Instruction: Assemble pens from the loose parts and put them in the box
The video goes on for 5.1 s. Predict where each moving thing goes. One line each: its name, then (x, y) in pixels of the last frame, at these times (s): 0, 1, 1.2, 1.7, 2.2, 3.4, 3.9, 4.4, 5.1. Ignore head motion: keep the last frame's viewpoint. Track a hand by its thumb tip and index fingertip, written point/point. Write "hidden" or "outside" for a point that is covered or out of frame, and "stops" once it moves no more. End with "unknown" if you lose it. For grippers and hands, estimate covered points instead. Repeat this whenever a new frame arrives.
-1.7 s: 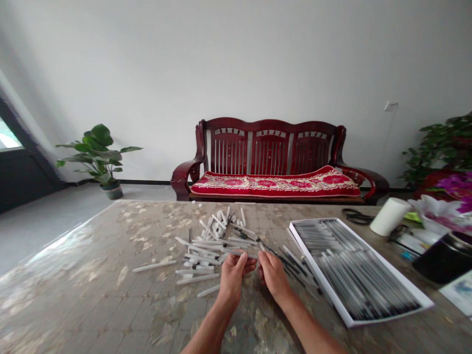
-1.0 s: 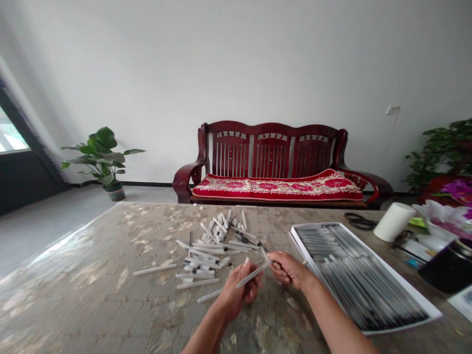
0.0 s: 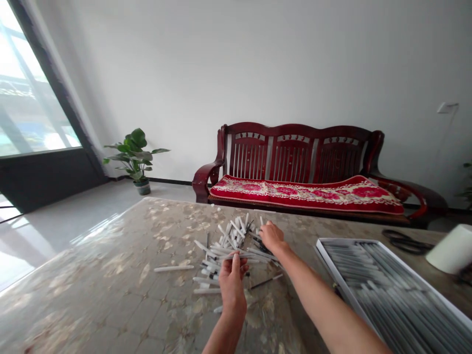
translucent gel pen: (237, 255) (251, 257) (252, 258) (254, 262) (260, 263) (413, 320) (382, 305) hidden hidden
clear pen cap: (261, 226) (273, 256) (270, 258) (269, 263) (275, 264) hidden hidden hidden hidden
left hand: (239, 253)/(238, 255) (246, 254)/(245, 258) (249, 256)/(247, 258) (252, 261)/(250, 261) (256, 262)/(254, 262) (271, 279)/(271, 276) (281, 300)/(286, 302) (269, 287)/(274, 287) (253, 266)/(255, 265)
right hand: (260, 233)/(260, 235) (272, 254)/(274, 254) (270, 257)/(270, 257) (271, 260)/(272, 260) (278, 265)/(277, 262) (401, 304)/(411, 312) (382, 288)/(368, 290) (301, 290)/(296, 280) (277, 269)/(273, 269)

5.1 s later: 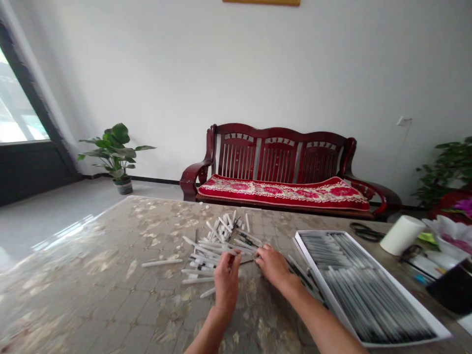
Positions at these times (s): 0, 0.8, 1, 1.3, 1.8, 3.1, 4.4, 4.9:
translucent gel pen: (230, 253) (226, 256) (228, 255) (231, 255) (234, 252) (232, 249) (241, 253) (243, 254)
left hand: (239, 255)/(241, 255) (224, 247)/(225, 251) (226, 247)/(226, 251) (235, 247)/(234, 253) (235, 248)/(234, 251) (230, 245)/(228, 249) (238, 248)/(237, 253) (242, 251)/(239, 254)
right hand: (260, 259)/(256, 259) (272, 266)/(264, 266) (269, 266)/(261, 267) (268, 264)/(260, 263) (248, 239)/(245, 245) (246, 248)/(248, 246) (252, 255)/(252, 255) (256, 257)/(253, 256)

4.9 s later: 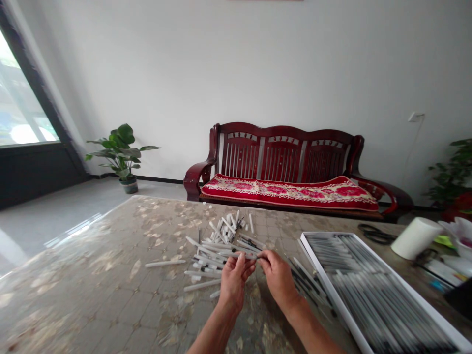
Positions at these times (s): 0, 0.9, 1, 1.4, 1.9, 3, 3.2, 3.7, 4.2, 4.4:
translucent gel pen: (247, 257) (248, 259) (248, 259) (248, 261) (248, 261) (254, 272) (256, 285) (232, 249) (229, 251) (234, 253)
clear pen cap: hidden hidden hidden hidden hidden hidden hidden (248, 223) (255, 240) (252, 252)
left hand: (245, 253)/(243, 256) (247, 257)/(245, 259) (247, 256)/(245, 260) (251, 258)/(248, 264) (249, 257)/(247, 264) (259, 264)/(266, 275) (259, 264)/(265, 282) (233, 247)/(235, 246) (231, 247)/(231, 247) (232, 248)/(232, 249)
right hand: (260, 260)/(257, 259) (262, 254)/(260, 270) (262, 256)/(259, 270) (260, 263)/(262, 277) (260, 263)/(260, 271) (268, 252)/(274, 267) (258, 244)/(263, 261) (245, 228)/(248, 224) (256, 242)/(254, 243) (258, 253)/(252, 252)

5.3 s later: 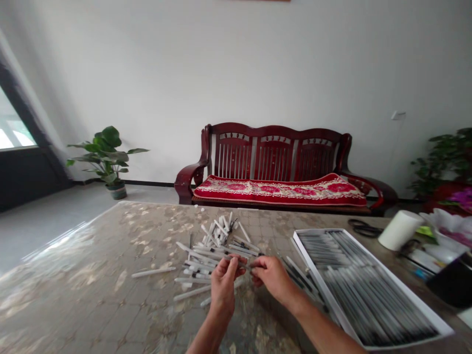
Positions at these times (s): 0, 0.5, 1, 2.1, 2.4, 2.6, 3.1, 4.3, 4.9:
translucent gel pen: (237, 264) (254, 273) (323, 237) hidden hidden hidden hidden hidden hidden
clear pen cap: (251, 267) (271, 269) hidden hidden hidden hidden hidden hidden hidden
pile of loose pen parts: (216, 252) (216, 252) (216, 252) (216, 252) (215, 248) (216, 248) (226, 270) (245, 279) (246, 277)
left hand: (236, 257)/(237, 258) (262, 281)/(259, 264) (260, 285)/(265, 282) (250, 285)/(255, 281) (226, 273)/(226, 259) (208, 244)/(200, 235) (231, 250)/(228, 238) (219, 275)/(219, 261) outside/(227, 295)
right hand: (249, 269)/(247, 269) (279, 266)/(275, 263) (331, 228)/(336, 231) (250, 213)/(245, 211) (236, 214)/(233, 213) (225, 220)/(223, 216) (234, 249)/(226, 238) outside/(227, 335) (270, 304)/(269, 275)

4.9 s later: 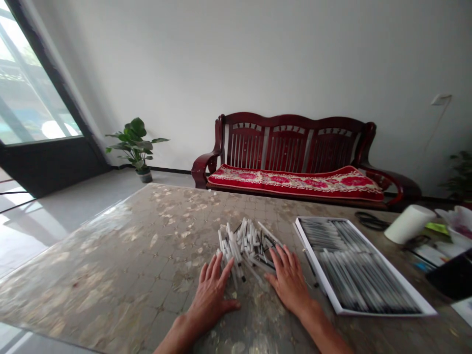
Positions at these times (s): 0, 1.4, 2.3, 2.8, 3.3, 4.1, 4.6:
translucent gel pen: hidden (249, 256) (243, 244) (243, 235) (241, 236) (268, 263) (261, 250)
left hand: (233, 307)/(233, 260) (256, 257)/(257, 260) (241, 237)/(240, 241) (247, 239)/(249, 238) (247, 240)/(250, 235) (262, 262)/(268, 259) (252, 244)/(256, 244)
right hand: (268, 272)/(269, 250) (267, 264)/(261, 259) (284, 239)/(282, 239) (292, 245)/(289, 244) (291, 246)/(288, 245) (273, 269)/(269, 262) (269, 257)/(269, 252)

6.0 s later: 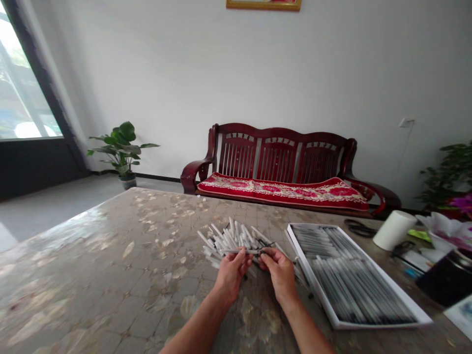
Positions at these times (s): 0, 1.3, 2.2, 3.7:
translucent gel pen: (249, 253) (249, 256) (249, 254) (234, 245)
left hand: (245, 250)/(244, 250) (248, 251)/(246, 257) (258, 261)/(256, 254) (231, 241)/(230, 241)
right hand: (261, 253)/(262, 250) (261, 256)/(260, 265) (268, 252)/(266, 266) (253, 247)/(249, 244)

